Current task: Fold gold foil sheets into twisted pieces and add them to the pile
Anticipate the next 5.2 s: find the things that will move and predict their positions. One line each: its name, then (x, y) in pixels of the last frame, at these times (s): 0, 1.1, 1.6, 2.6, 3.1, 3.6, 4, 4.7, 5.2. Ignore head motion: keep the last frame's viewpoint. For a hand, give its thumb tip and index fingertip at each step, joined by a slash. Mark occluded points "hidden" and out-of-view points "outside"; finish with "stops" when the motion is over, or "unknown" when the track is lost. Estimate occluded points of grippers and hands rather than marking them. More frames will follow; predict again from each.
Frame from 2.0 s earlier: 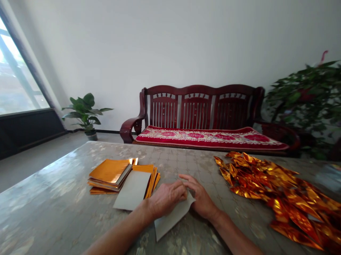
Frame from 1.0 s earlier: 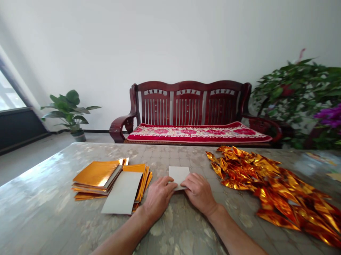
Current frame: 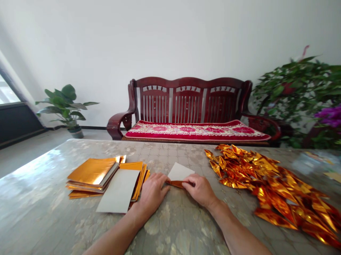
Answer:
gold foil sheet with grey backing: (180, 175) (172, 176) stops
left hand: (168, 185)/(170, 185) (165, 180)/(169, 182) (162, 185)/(169, 185) (164, 181)/(163, 187) (165, 183)/(163, 188) (165, 182)/(161, 188) (164, 182)/(161, 188) (164, 184)/(161, 186) (167, 185)/(173, 185)

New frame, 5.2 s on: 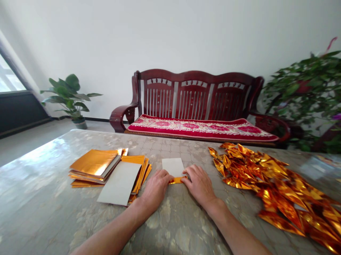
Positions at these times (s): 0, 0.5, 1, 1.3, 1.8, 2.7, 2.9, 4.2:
gold foil sheet with grey backing: (174, 170) (173, 171) (177, 167) (176, 166) (179, 163) (184, 166) (183, 167) (179, 169)
left hand: (169, 181)/(174, 181) (165, 193)/(168, 190) (164, 185)/(168, 182) (165, 182)/(167, 182) (174, 176)/(176, 176) (175, 176)/(177, 168) (174, 177)/(176, 174) (178, 179)/(177, 182)
right hand: (183, 177)/(184, 176) (184, 184)/(179, 186) (189, 179)/(189, 183) (189, 176)/(188, 178) (190, 173)/(188, 176) (190, 172)/(188, 174) (187, 175)/(186, 177) (183, 179)/(182, 180)

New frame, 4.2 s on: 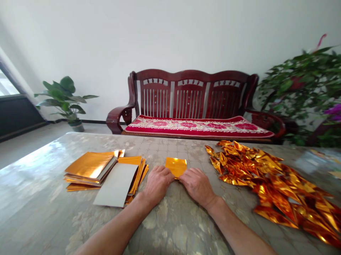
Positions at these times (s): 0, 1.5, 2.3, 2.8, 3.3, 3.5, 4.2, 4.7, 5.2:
left hand: (175, 178)/(174, 181) (168, 173)/(163, 177) (174, 182)/(178, 181) (171, 187)/(177, 180) (167, 187)/(172, 185) (167, 184)/(171, 185) (174, 185)/(179, 188) (174, 177)/(178, 164) (168, 171)/(170, 172)
right hand: (180, 178)/(180, 179) (183, 173)/(187, 178) (183, 174)/(185, 170) (183, 174)/(184, 163) (190, 172)/(187, 171) (184, 177)/(184, 180) (188, 169)/(189, 170) (183, 171)/(180, 169) (180, 174)/(180, 168)

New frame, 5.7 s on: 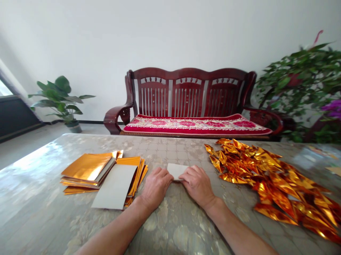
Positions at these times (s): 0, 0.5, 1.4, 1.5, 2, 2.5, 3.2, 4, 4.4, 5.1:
gold foil sheet with grey backing: (177, 172) (175, 172) (175, 171) (175, 171) (176, 171) (175, 170) (178, 174) (175, 181) stops
left hand: (172, 178)/(171, 182) (171, 177)/(169, 182) (168, 173)/(167, 174) (169, 173)/(167, 173) (171, 176)/(173, 175) (169, 186)/(176, 180) (166, 176)/(170, 170) (169, 174)/(170, 175) (171, 180)/(169, 182) (171, 181)/(169, 182)
right hand: (180, 179)/(180, 180) (182, 178)/(183, 180) (183, 174)/(184, 176) (184, 174)/(184, 176) (183, 173)/(183, 173) (182, 181)/(178, 179) (184, 189)/(182, 193) (180, 181)/(173, 182) (180, 181)/(173, 181) (184, 178)/(173, 176)

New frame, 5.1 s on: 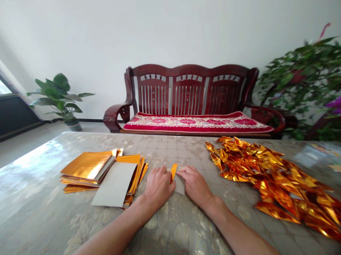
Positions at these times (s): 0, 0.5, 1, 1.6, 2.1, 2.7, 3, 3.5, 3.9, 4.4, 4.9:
gold foil sheet with grey backing: (176, 178) (176, 178) (176, 174) (174, 175) (174, 175) (174, 173) stops
left hand: (171, 180)/(169, 180) (169, 177)/(170, 180) (175, 185)/(180, 180) (172, 187)/(173, 181) (172, 190)/(172, 182) (165, 181)/(170, 179) (168, 178)/(169, 178) (167, 172)/(166, 175) (165, 172)/(165, 174) stops
right hand: (185, 176)/(173, 174) (184, 176)/(175, 176) (185, 177)/(180, 179) (181, 182)/(183, 182) (182, 180)/(182, 181) (185, 182)/(180, 176) (184, 175)/(181, 174) (182, 170)/(182, 173) stops

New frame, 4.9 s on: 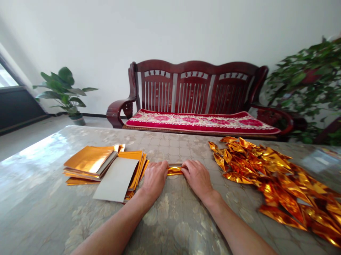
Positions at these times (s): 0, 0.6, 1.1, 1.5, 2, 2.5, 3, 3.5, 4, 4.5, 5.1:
left hand: (166, 168)/(167, 170) (166, 168)/(167, 170) (165, 169)/(166, 171) (167, 175)/(168, 175) (168, 180)/(173, 172) (166, 181)/(169, 176) (162, 181)/(164, 177) (166, 179)/(169, 181) (170, 173)/(170, 177) (168, 172)/(173, 173) (165, 175)/(173, 172)
right hand: (183, 168)/(183, 170) (184, 168)/(184, 170) (182, 168)/(183, 170) (183, 168)/(183, 170) (184, 168)/(184, 170) (182, 183)/(177, 174) (191, 174)/(187, 168) (179, 174)/(179, 178) (181, 173)/(181, 176) (178, 174)/(177, 176) (179, 172)/(180, 175)

